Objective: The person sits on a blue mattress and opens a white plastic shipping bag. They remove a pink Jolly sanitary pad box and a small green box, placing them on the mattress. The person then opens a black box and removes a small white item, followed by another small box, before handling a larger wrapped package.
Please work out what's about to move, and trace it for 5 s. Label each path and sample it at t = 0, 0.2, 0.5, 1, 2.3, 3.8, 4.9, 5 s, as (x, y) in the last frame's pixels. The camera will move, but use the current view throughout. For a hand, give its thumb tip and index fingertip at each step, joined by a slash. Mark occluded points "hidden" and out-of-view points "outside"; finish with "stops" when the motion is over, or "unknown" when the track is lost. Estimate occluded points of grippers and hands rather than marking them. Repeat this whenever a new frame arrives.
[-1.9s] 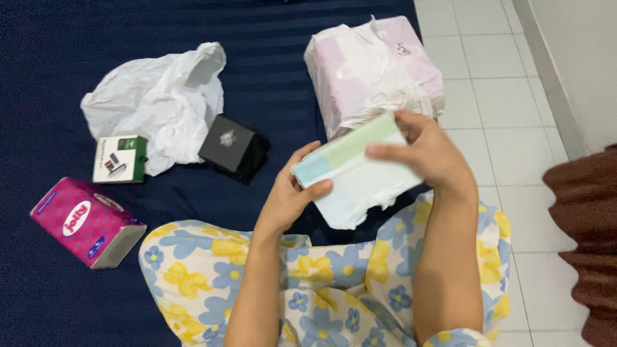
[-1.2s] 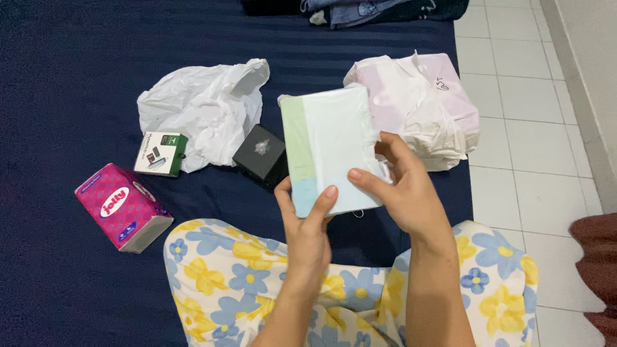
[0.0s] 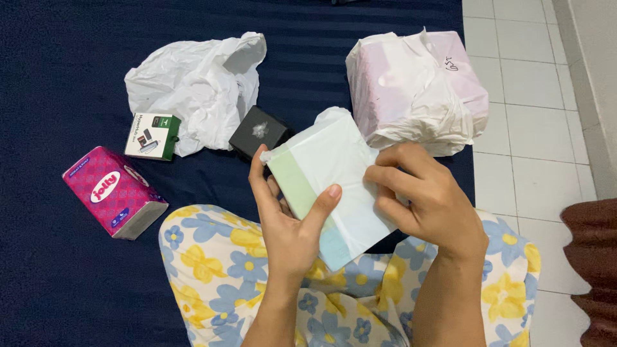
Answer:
pastel green and blue box wrapped in white plastic: (330, 188) (327, 186) (328, 186) (337, 191) (287, 172) (334, 191) (355, 132) (350, 133)
left hand: (335, 188)/(266, 147) (330, 186)/(261, 146) (333, 186)/(260, 146) (330, 182)/(286, 145) (288, 177)/(313, 147) (327, 175)/(306, 165) (349, 169)/(275, 129) (354, 179)/(290, 132)
right hand: (381, 195)/(371, 176) (382, 192)/(376, 177) (376, 189)/(367, 174) (383, 170)/(385, 172) (444, 137)/(441, 133) (281, 143)/(281, 139) (411, 134)/(392, 112) (410, 134)/(390, 112)

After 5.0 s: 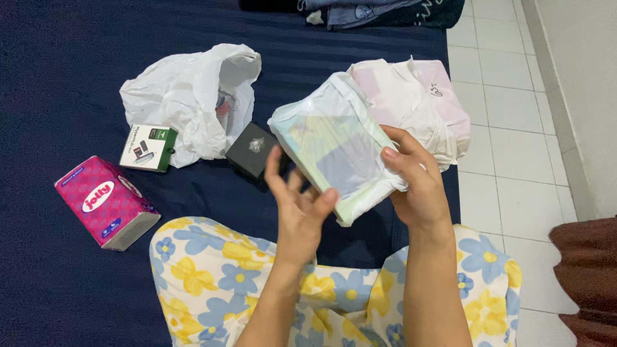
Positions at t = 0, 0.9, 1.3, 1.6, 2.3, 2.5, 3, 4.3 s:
pastel green and blue box wrapped in white plastic: (335, 149) (307, 157) (307, 155) (302, 156) (300, 161) (298, 159) (273, 166) (266, 171)
left hand: (334, 193)/(279, 146) (341, 202)/(255, 162) (343, 203)/(253, 170) (340, 205)/(247, 174) (334, 202)/(249, 174) (337, 203)/(248, 177) (315, 173)/(247, 168) (298, 174)/(243, 175)
right hand: (389, 153)/(373, 131) (354, 194)/(367, 182) (355, 191)/(363, 178) (354, 188)/(360, 178) (354, 188)/(358, 176) (350, 186)/(354, 175) (325, 192)/(325, 181) (310, 190)/(312, 185)

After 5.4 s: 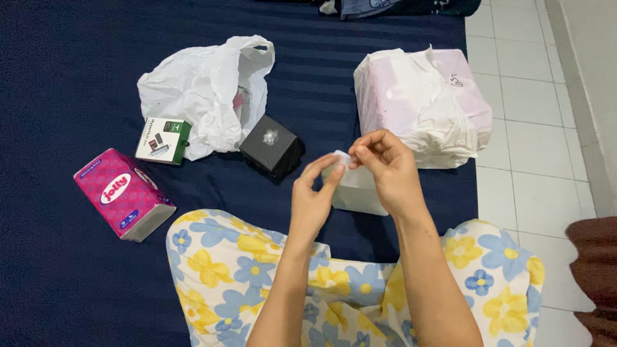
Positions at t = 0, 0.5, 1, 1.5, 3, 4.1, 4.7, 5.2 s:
pastel green and blue box wrapped in white plastic: (357, 188) (339, 182) (295, 203) (295, 204) (307, 177) (332, 181) (323, 179) (326, 164)
left hand: (341, 168)/(336, 157) (297, 161)/(305, 165) (255, 186)/(261, 190) (260, 186)/(267, 192) (243, 168)/(257, 166) (334, 187)/(263, 158) (328, 188)/(252, 165) (298, 171)/(268, 159)
right hand: (357, 148)/(358, 146) (412, 133)/(413, 129) (282, 141)/(285, 119) (275, 138)/(261, 119) (345, 214)/(327, 159) (365, 195)/(379, 172) (391, 173)/(396, 169) (440, 149)/(437, 148)

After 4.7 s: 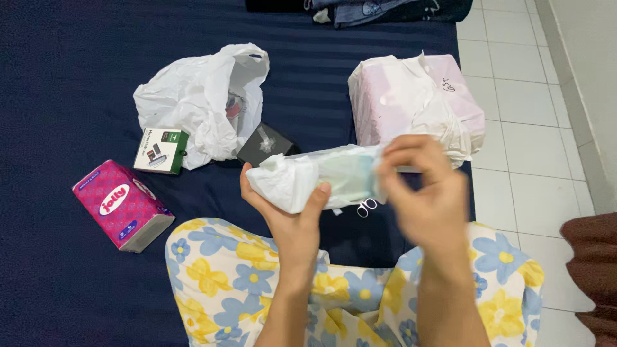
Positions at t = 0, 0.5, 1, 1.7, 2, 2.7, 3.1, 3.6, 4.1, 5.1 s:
pastel green and blue box wrapped in white plastic: (318, 178) (321, 164) (335, 186) (336, 185) (337, 189) (324, 195) (323, 192) (312, 193) (333, 159) (323, 156)
left hand: (323, 187)/(250, 166) (294, 172)/(265, 162) (315, 177)/(290, 167) (310, 170)/(311, 172) (319, 177)/(320, 178) (294, 190)/(292, 196) (290, 187)/(291, 191) (273, 187)/(279, 188) (258, 167)/(262, 163) (327, 185)/(283, 153)
right hand: (382, 170)/(387, 167) (429, 147)/(426, 146) (364, 157)/(363, 159) (414, 137)/(408, 136) (383, 141)/(378, 144) (273, 151)/(271, 144) (285, 160)/(283, 154) (321, 189)/(315, 156) (367, 188)/(359, 148) (358, 195)/(377, 124)

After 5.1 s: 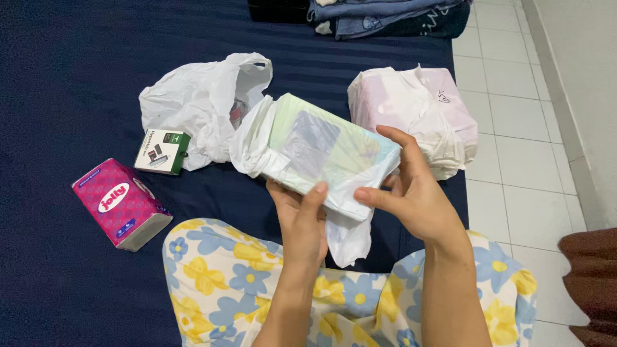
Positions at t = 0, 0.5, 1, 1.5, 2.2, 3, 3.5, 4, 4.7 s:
pastel green and blue box wrapped in white plastic: (323, 157) (307, 160) (303, 161) (293, 164) (299, 161) (319, 179) (314, 181) (324, 194) (324, 199)
left hand: (326, 185)/(284, 154) (340, 190)/(261, 167) (342, 191)/(255, 173) (326, 183)/(249, 171) (315, 177)/(276, 154) (292, 174)/(304, 162) (328, 196)/(298, 171) (338, 186)/(332, 173) (333, 186)/(332, 181)
right hand: (356, 196)/(376, 129) (365, 180)/(388, 141) (357, 184)/(366, 178) (367, 169)/(361, 170) (395, 158)/(392, 159) (441, 146)/(434, 145) (445, 140)/(441, 137) (368, 161)/(369, 157) (344, 175)/(346, 166)

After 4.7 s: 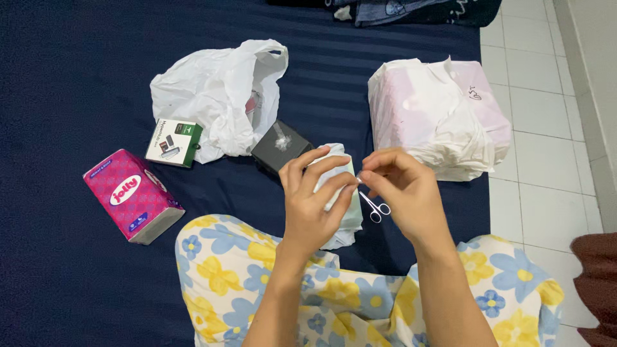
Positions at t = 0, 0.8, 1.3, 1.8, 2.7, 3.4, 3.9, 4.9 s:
pastel green and blue box wrapped in white plastic: (337, 196) (337, 196) (337, 196) (334, 194) (406, 193) (407, 202) (398, 202) (372, 190)
left hand: (353, 187)/(353, 181) (282, 143)/(280, 141) (285, 144)/(266, 125) (307, 180)/(303, 181) (380, 167)/(362, 141) (395, 187)/(397, 144) (390, 189)/(393, 146) (359, 171)/(359, 140)
right hand: (365, 175)/(367, 165) (371, 166)/(369, 157) (370, 168)/(371, 160) (330, 192)/(360, 182) (410, 180)/(419, 145) (398, 176)/(407, 166) (402, 175)/(408, 168) (492, 153)/(489, 152)

